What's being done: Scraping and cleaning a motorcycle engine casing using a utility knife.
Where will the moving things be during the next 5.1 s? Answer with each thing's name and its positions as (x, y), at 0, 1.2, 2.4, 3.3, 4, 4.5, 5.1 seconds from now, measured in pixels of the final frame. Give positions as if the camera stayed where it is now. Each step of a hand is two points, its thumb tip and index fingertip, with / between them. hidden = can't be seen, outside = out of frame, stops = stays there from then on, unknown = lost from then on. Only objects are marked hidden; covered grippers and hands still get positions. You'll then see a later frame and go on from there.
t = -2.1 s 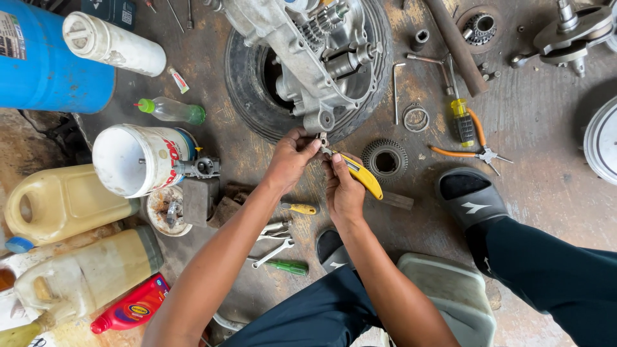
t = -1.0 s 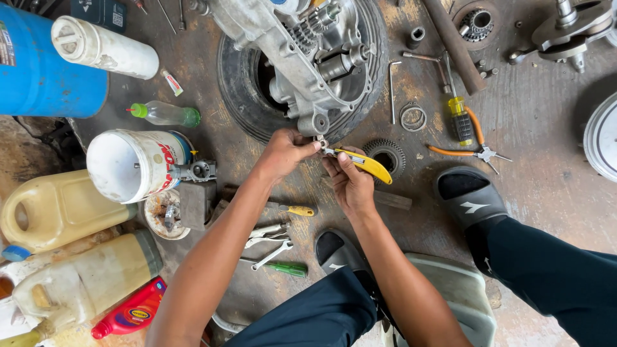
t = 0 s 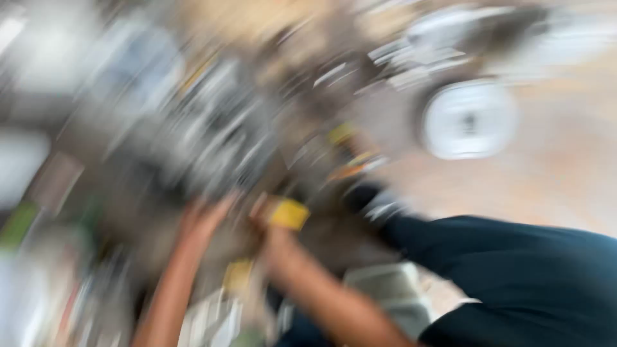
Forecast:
yellow utility knife: (288, 214) (334, 181) (337, 182) (330, 187) (331, 183) (332, 179) (336, 178)
left hand: (256, 185)/(246, 180) (295, 176)/(293, 188) (299, 177)/(294, 185) (300, 177)/(294, 182) stops
right hand: (279, 208)/(281, 193) (319, 177)/(313, 182) (319, 177)/(313, 180) (316, 179)/(311, 184) (318, 177)/(312, 182) (315, 177)/(310, 180) (323, 172)/(318, 181)

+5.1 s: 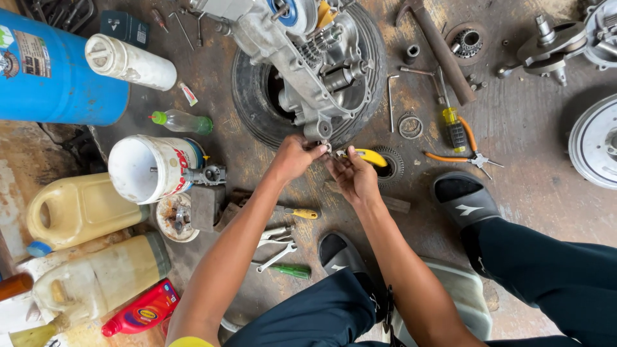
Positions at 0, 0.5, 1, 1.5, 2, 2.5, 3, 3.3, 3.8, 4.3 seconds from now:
yellow utility knife: (366, 155) (389, 141) (389, 140) (380, 143) (382, 142) (380, 142) (372, 143) (362, 153) (362, 155) (356, 169)
left hand: (326, 150)/(319, 153) (328, 150)/(321, 150) (331, 147)/(325, 146) (333, 160)/(326, 145) (325, 152)/(319, 149) (317, 147)/(312, 141) (307, 147)/(311, 137) stops
right hand: (354, 148)/(348, 157) (360, 136)/(357, 140) (362, 134)/(359, 140) (353, 140)/(353, 139) (352, 139)/(354, 135) (349, 144)/(353, 136) (341, 146)/(350, 135) (333, 149)/(342, 140) (333, 152)/(339, 144) (333, 155)/(343, 154)

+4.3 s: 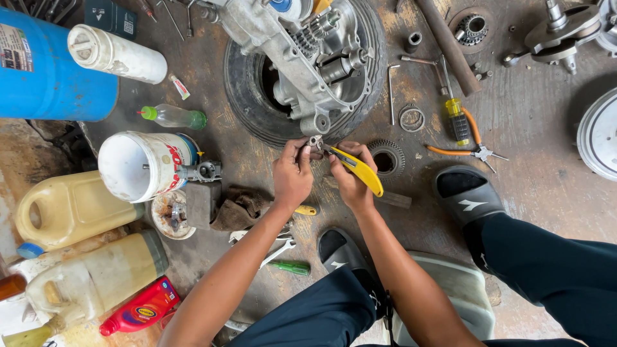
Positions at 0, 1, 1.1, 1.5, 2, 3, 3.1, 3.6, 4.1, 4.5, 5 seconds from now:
yellow utility knife: (359, 170) (341, 187) (342, 185) (341, 186) (340, 187) (337, 185) (337, 186) (345, 187) (348, 180) (350, 177) (344, 182)
right hand: (335, 156)/(345, 154) (325, 163)/(338, 171) (325, 162)/(338, 170) (326, 162)/(338, 171) (325, 162)/(340, 172) (323, 159)/(338, 171) (323, 160)/(338, 171) (335, 162)/(345, 170) (324, 158)/(333, 154) (325, 157)/(334, 153) (322, 157)/(332, 165)

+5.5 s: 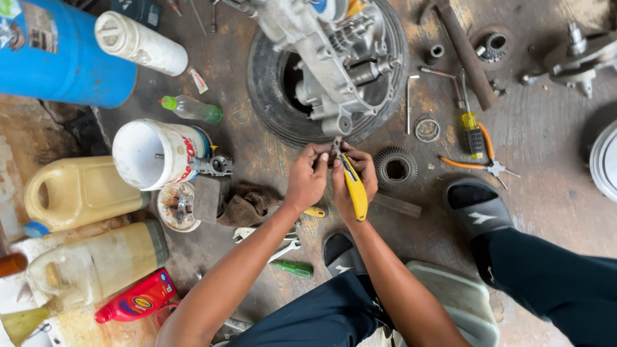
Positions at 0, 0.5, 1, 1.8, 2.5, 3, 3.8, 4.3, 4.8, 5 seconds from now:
yellow utility knife: (355, 186) (359, 185) (374, 180) (356, 191) (334, 192) (325, 192) (329, 192) (337, 195) (392, 178) (403, 175)
left hand: (325, 155)/(332, 148) (328, 156)/(336, 148) (336, 147)/(341, 136) (327, 147)/(329, 138) (323, 148)/(324, 139) (323, 150)/(322, 141) (320, 150)/(321, 143) (316, 151)/(317, 144) (330, 162)/(330, 152) (321, 159)/(321, 150)
right hand: (338, 158)/(347, 171) (342, 156)/(345, 171) (358, 156)/(357, 172) (334, 164)/(342, 167) (317, 164)/(327, 175) (309, 165)/(321, 179) (312, 168)/(318, 172) (317, 172)/(321, 169) (370, 157)/(380, 153) (383, 150)/(391, 149)

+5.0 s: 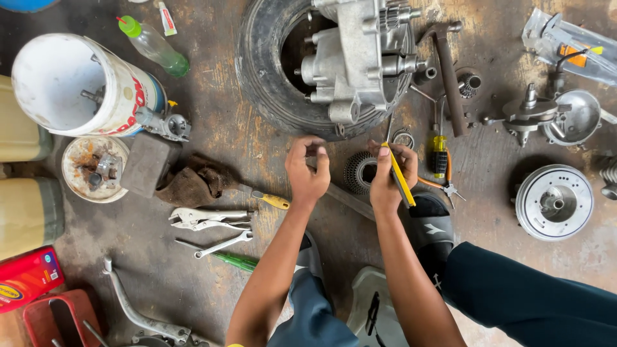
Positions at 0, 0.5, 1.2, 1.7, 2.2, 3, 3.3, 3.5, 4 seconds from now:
yellow utility knife: (399, 174) (393, 163) (397, 159) (395, 159) (392, 156) (396, 157) (393, 156) (393, 156) (375, 169)
left hand: (321, 146)/(324, 137) (343, 131)/(333, 126) (350, 145)/(339, 125) (337, 132)/(343, 121) (333, 132)/(341, 123) (342, 139)/(348, 123) (337, 133)/(343, 123) (339, 131)/(344, 123) (343, 130)/(344, 124)
right hand: (386, 149)/(391, 149) (370, 146)/(377, 138) (375, 147)/(376, 137) (365, 145)/(374, 136) (362, 141)/(366, 135) (365, 142)/(370, 137) (359, 144)/(364, 136) (360, 142)/(362, 136) (350, 144)/(363, 158)

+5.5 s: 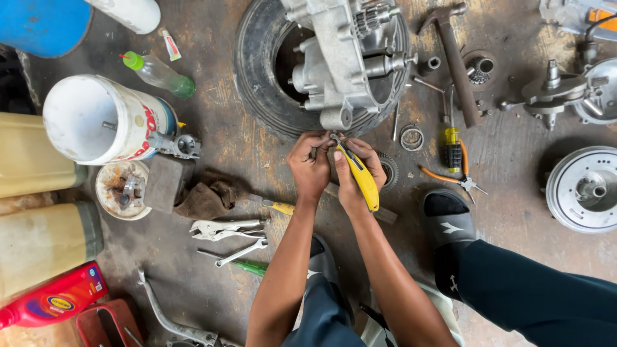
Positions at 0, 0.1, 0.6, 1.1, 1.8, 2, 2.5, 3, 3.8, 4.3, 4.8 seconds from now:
yellow utility knife: (362, 176) (363, 178) (354, 181) (351, 179) (350, 176) (353, 176) (350, 178) (351, 178) (365, 185) (388, 175) (379, 165)
left hand: (331, 136)/(332, 141) (331, 136)/(332, 141) (330, 136)/(332, 142) (332, 138)/(335, 144) (333, 139)/(334, 143) (335, 139)/(335, 142) (334, 140)/(335, 143) (334, 140)/(335, 143) (337, 144)/(333, 139) (343, 149)/(324, 138) (334, 147)/(331, 136)
right hand: (339, 153)/(349, 149) (341, 152)/(349, 150) (336, 152)/(343, 156) (332, 151)/(341, 162) (335, 149)/(342, 160) (337, 150)/(345, 159) (336, 149)/(343, 159) (336, 150)/(343, 160) (354, 157)/(362, 166) (363, 154)/(373, 149) (350, 151)/(361, 143)

